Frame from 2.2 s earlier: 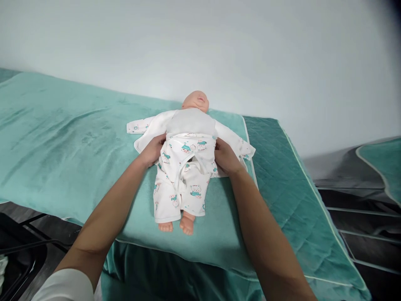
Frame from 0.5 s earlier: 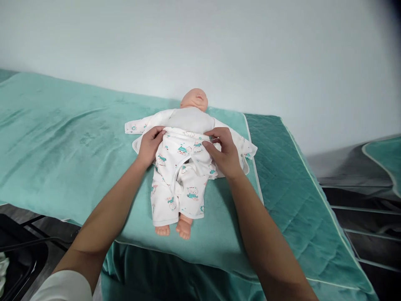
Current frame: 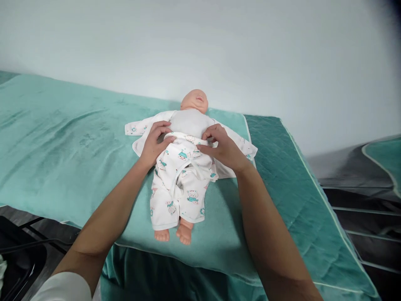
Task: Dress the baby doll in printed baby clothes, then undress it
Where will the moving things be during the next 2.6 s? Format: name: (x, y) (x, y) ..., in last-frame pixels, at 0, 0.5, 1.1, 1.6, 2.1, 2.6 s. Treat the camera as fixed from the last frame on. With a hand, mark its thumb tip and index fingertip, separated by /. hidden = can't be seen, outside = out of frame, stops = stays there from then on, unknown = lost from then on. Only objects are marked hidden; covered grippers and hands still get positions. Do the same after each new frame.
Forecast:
white printed baby pants: (181, 176) (181, 165) (182, 168) (184, 166) stops
left hand: (173, 137)/(171, 135) (174, 118)/(170, 121) (173, 118)/(169, 122) (175, 114)/(172, 118) (174, 118)/(182, 113) (169, 129)/(174, 116)
right hand: (198, 147)/(203, 142) (194, 119)/(200, 122) (205, 129)/(210, 130) (204, 119)/(205, 124) (205, 119)/(201, 116) (210, 130)/(203, 122)

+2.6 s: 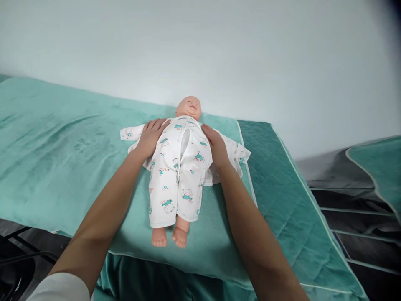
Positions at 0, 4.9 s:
right hand: (205, 136)/(199, 128) (201, 144)/(199, 141)

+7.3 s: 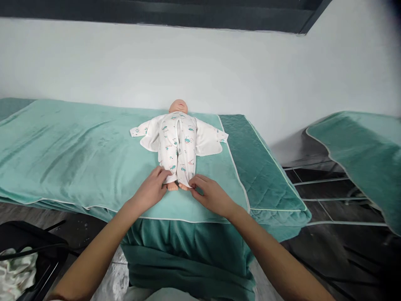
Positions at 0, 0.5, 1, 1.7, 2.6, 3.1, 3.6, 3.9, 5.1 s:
left hand: (166, 183)/(172, 177) (166, 172)/(168, 172) (160, 190)/(162, 190) (167, 154)/(169, 146) (168, 148)/(170, 143) (164, 147)/(166, 147) (167, 154)/(170, 150) (171, 149)/(170, 143) (157, 152)/(156, 160)
right hand: (192, 188)/(192, 191) (171, 175)/(173, 175) (174, 190)/(176, 191) (196, 153)/(193, 145) (206, 141)/(201, 131) (185, 118)/(181, 114) (194, 136)/(192, 130) (190, 158)/(187, 153) (206, 162)/(200, 161)

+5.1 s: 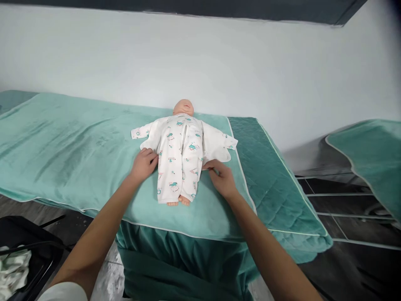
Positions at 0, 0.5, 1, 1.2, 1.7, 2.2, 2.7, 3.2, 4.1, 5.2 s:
left hand: (158, 156)/(157, 164) (148, 143)/(142, 140) (146, 139)/(143, 142) (147, 139)/(144, 143) (194, 142)/(186, 147) (183, 114)/(182, 115) (184, 110)/(185, 112) (184, 114)/(184, 114) (182, 117)/(186, 115) (178, 124)/(186, 116)
right hand: (212, 171)/(204, 170) (219, 153)/(225, 154) (184, 146)/(187, 149) (200, 126)/(199, 130) (187, 117)/(192, 120) (194, 111)/(193, 113) (189, 114)/(188, 113) (185, 116)/(186, 114) (183, 121)/(185, 113) (184, 125)/(183, 120)

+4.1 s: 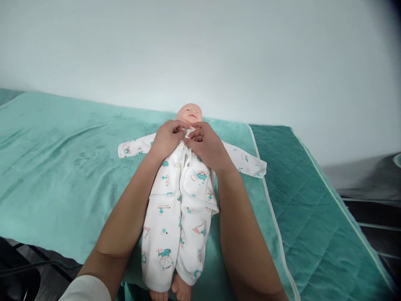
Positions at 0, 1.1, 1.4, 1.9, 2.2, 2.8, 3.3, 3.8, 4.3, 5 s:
left hand: (183, 132)/(190, 129) (176, 145)/(190, 132) (176, 145)/(190, 131) (177, 141)/(191, 133) (179, 140)/(189, 132) (179, 140)/(188, 132) (180, 145)/(181, 144) (184, 149)/(184, 148) (180, 145)/(182, 146) (183, 147)/(183, 148)
right hand: (185, 141)/(188, 127) (185, 148)/(185, 139) (187, 144)/(187, 138) (190, 145)/(188, 140) (188, 145)/(187, 138) (194, 140)/(192, 137) (186, 145)/(193, 150) (193, 154)/(193, 154) (194, 146)/(193, 146) (191, 151)/(188, 146)

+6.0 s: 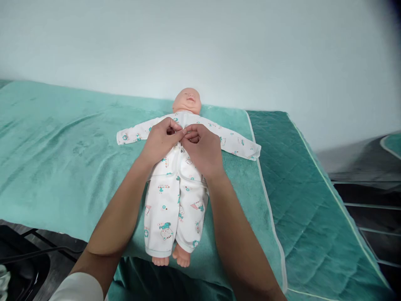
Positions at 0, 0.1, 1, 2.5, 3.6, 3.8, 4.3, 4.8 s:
left hand: (185, 132)/(181, 133) (183, 132)/(180, 133) (180, 134)/(181, 129) (185, 150)/(179, 150) (184, 150)/(178, 151) (185, 150)/(177, 151) (185, 152)/(178, 152) (178, 153)/(178, 151)
right hand: (183, 137)/(183, 133) (183, 138)/(183, 132) (183, 141)/(184, 129) (202, 149)/(198, 150) (187, 147)/(184, 157) (184, 150)/(183, 154) (180, 155)/(184, 153) (180, 157)/(184, 153)

